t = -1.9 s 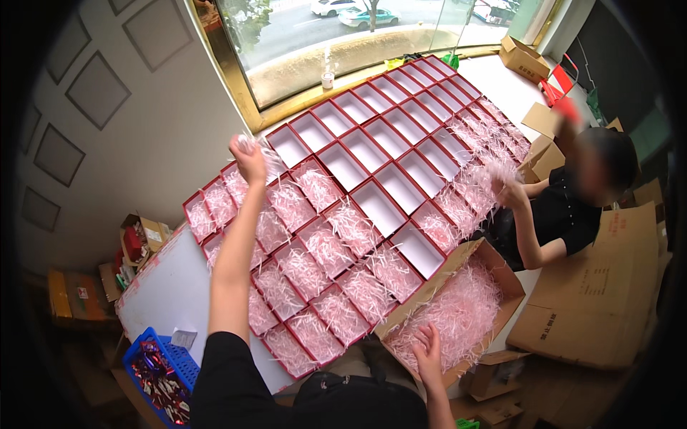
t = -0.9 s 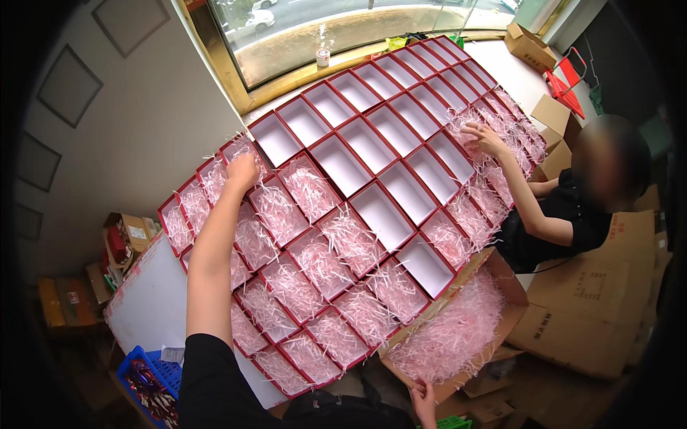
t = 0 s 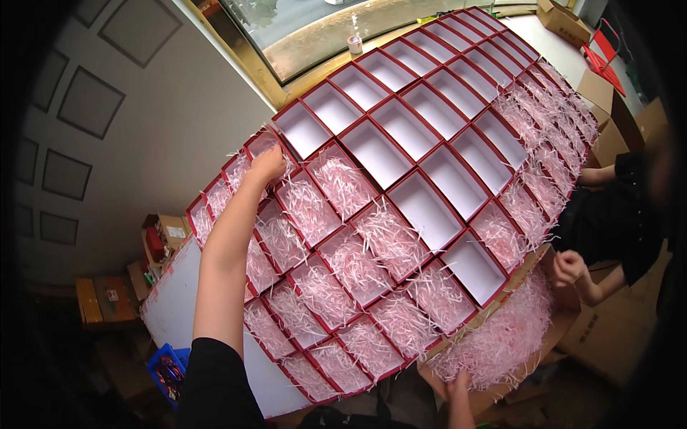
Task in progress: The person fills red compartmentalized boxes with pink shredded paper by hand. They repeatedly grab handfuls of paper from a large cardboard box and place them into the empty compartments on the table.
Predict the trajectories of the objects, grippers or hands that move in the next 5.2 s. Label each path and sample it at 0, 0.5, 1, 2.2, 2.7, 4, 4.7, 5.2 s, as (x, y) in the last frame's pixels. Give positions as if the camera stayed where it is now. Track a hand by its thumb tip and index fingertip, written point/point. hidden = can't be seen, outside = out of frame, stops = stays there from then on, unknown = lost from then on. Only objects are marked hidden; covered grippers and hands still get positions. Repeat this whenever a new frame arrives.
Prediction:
handful of pink shredded paper: hidden hidden (508, 356) outside (447, 414) (288, 109) (304, 129) (304, 132)
left hand: (281, 156)/(276, 150) (273, 147)/(268, 134) (329, 351)/(339, 345) (490, 424)/(515, 391) (435, 353)/(456, 353) (292, 110)/(278, 100) (323, 141)/(319, 130) (303, 142)/(297, 121)
right hand: (459, 365)/(461, 361) (471, 390)/(471, 386) (506, 360)/(510, 353) (497, 428)/(502, 419) (449, 417)/(460, 402) (481, 377)/(474, 366) (464, 400)/(459, 395) (463, 400)/(458, 396)

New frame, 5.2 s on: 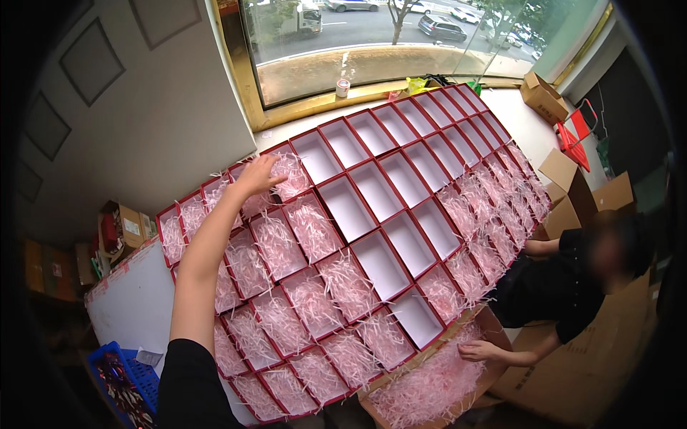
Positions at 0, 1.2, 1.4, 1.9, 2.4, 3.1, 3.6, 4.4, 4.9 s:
handful of pink shredded paper: hidden hidden hidden (453, 415) outside (465, 426) (442, 395) (421, 392) (416, 424)
left hand: (282, 181)/(281, 159) (266, 225)/(274, 216) (300, 363)/(306, 355) outside outside/(472, 422) outside/(432, 418) (435, 414)/(427, 394) (409, 409)/(415, 401) (398, 422)/(414, 409)
right hand: outside/(396, 428) (404, 406)/(406, 403) (403, 374)/(405, 373) (467, 413)/(468, 403) outside (509, 422)/(509, 419) (481, 425)/(484, 422) (481, 405)/(485, 398) outside/(434, 413)

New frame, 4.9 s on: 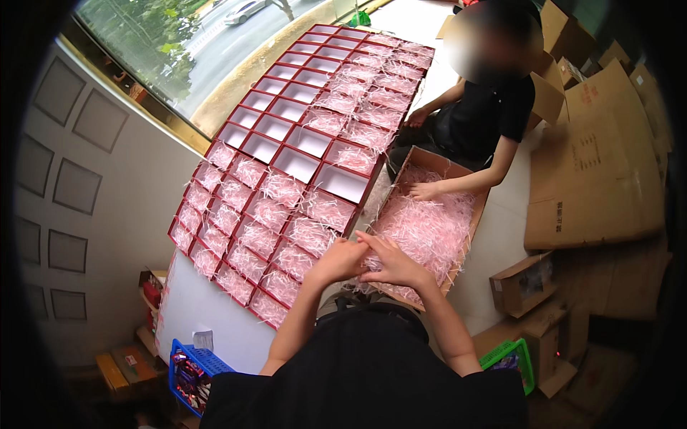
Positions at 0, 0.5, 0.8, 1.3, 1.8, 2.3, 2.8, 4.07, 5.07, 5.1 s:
handful of pink shredded paper: (368, 258) (343, 236) (327, 210) (318, 162) (337, 188) (340, 188) (344, 188) (340, 184) stops
handful of pink shredded paper: hidden hidden hidden hidden hidden hidden hidden (415, 277) (428, 249) (431, 249)
left hand: (361, 268)/(367, 249) (333, 227)/(332, 218) (302, 189)/(307, 187) (315, 156)/(304, 155) (356, 200)/(356, 189) (341, 205)/(336, 204) (347, 193)/(345, 194) (352, 252)/(356, 244) (426, 262)/(423, 238) (427, 259)/(425, 236)
right hand: (362, 280)/(361, 233) (340, 261)/(341, 239) (353, 245)/(347, 241) (416, 273)/(411, 268) (431, 288)/(428, 283) (428, 290)/(424, 285) (429, 298)/(427, 293) (414, 289)/(414, 288) (432, 249)/(432, 241) (441, 245)/(441, 239)

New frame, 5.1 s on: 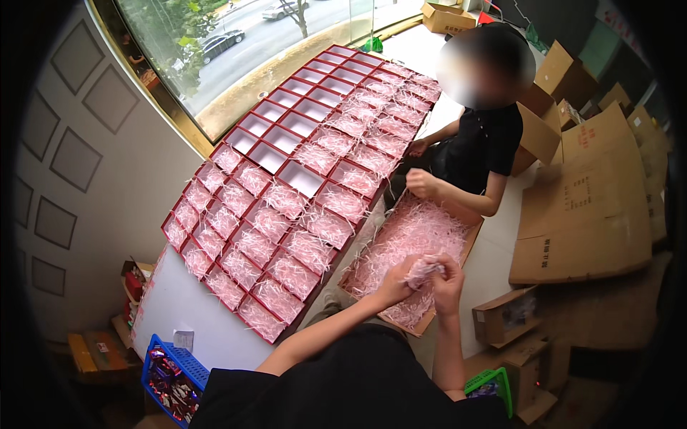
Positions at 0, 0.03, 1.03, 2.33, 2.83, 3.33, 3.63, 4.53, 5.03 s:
handful of pink shredded paper: (425, 269) (428, 270) (468, 277) (422, 277) (387, 253) (342, 245) (329, 240) (328, 228) (272, 151)
left hand: (421, 283)/(421, 259) (422, 280)/(422, 258) (415, 268)/(412, 249) (331, 260)/(333, 262) (382, 265)/(376, 248) (346, 242)/(342, 232) (329, 235)/(330, 233) (333, 212)/(328, 210) (281, 155)/(270, 156)
right hand: (431, 269)/(431, 262) (438, 266)/(439, 260) (478, 262)/(477, 257) (436, 263)/(430, 263) (397, 261)/(394, 240) (358, 266)/(359, 245) (384, 281)/(382, 285) (344, 241)/(337, 233) (366, 269)/(362, 266)

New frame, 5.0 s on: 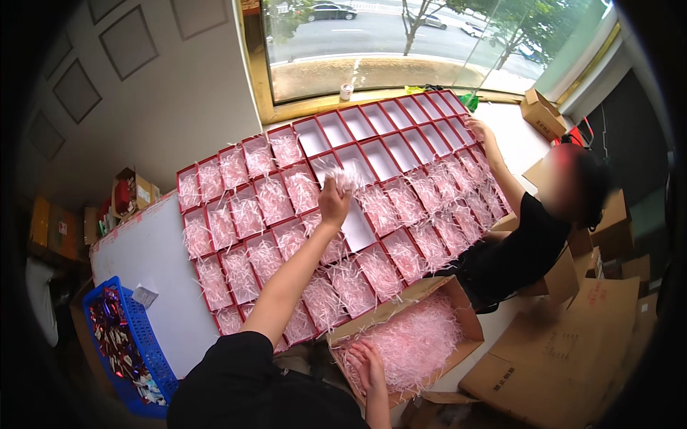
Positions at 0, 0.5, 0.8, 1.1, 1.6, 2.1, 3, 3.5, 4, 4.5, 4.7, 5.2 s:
handful of pink shredded paper: (343, 180) (353, 219) stops
handful of pink shredded paper: hidden hidden hidden hidden (408, 359) (437, 380) (386, 353) (338, 224) (330, 178) (328, 177) (328, 173) (331, 178)
left hand: (350, 190)/(337, 183) (360, 213)/(352, 215) (350, 215)/(348, 216) (357, 229)/(359, 221) (376, 268)/(379, 255) (400, 380)/(410, 371) (367, 331)/(391, 344) (328, 195)/(327, 193) (341, 168)/(329, 162) (337, 184)/(338, 176) (335, 194)/(341, 184) (375, 342)/(385, 333)
right hand: (367, 349)/(363, 341) (389, 370)/(388, 363) (379, 360)/(385, 354) (347, 361)/(354, 359) (419, 378)/(423, 373) (467, 382)/(458, 378) (391, 339)/(397, 349) (334, 316)/(349, 295) (365, 362)/(380, 348) (359, 354)/(367, 355) (367, 350)/(378, 349) (412, 375)/(419, 370)

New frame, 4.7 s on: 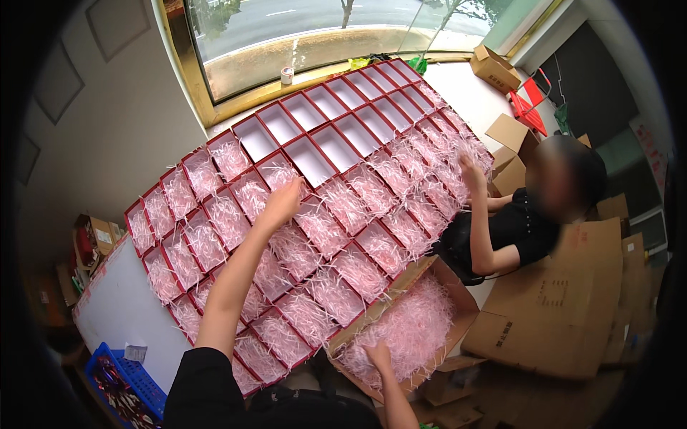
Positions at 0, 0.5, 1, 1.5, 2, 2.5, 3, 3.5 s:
handful of pink shredded paper: hidden (411, 356) (453, 353) (437, 385) (361, 331) (232, 126) (264, 142) (256, 138)
left hand: (292, 197)/(298, 184) (375, 350)/(383, 338) (411, 366)/(417, 354) (440, 364)/(450, 355) (361, 316)/(369, 321) (222, 116)/(222, 119) (258, 122)/(253, 130) (263, 146)/(263, 146)
right hand: (366, 346)/(377, 341) (418, 361)/(424, 355) (481, 367)/(487, 353) (451, 387)/(454, 380) (350, 350)/(360, 329) (355, 345)/(365, 327) (376, 367)/(388, 353) (375, 376)/(386, 362)

